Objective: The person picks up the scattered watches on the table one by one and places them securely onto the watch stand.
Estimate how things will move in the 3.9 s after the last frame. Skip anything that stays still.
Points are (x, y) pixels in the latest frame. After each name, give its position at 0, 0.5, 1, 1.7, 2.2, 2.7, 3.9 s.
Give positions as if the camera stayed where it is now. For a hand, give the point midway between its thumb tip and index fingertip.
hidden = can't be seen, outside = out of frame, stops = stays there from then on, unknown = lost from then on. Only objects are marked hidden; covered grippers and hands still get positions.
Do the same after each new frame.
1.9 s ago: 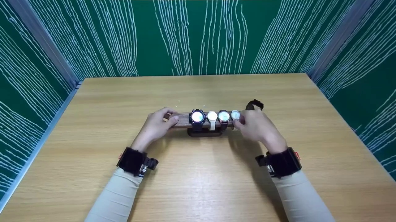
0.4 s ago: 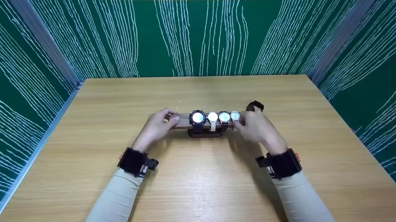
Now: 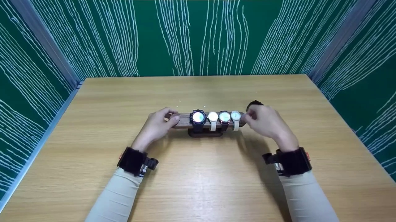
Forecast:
black smartwatch with round face: (254, 105) (253, 109) (253, 109) (256, 111) (255, 118) (257, 114) (223, 113)
left hand: (187, 114) (186, 109) (195, 111) stops
right hand: (253, 117) (266, 107) (265, 111) (263, 117) (264, 123) (266, 116) (237, 114)

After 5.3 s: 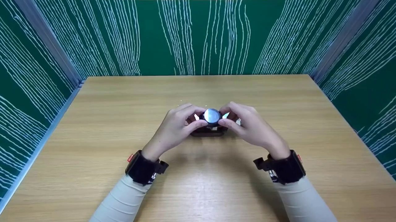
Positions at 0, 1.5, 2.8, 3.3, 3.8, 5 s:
black smartwatch with round face: (212, 117) (171, 108) (178, 116) (181, 117) (183, 117) (184, 117)
left hand: (215, 117) (177, 108) (185, 123) (188, 122) (191, 123) (191, 125)
right hand: (227, 119) (252, 114) stops

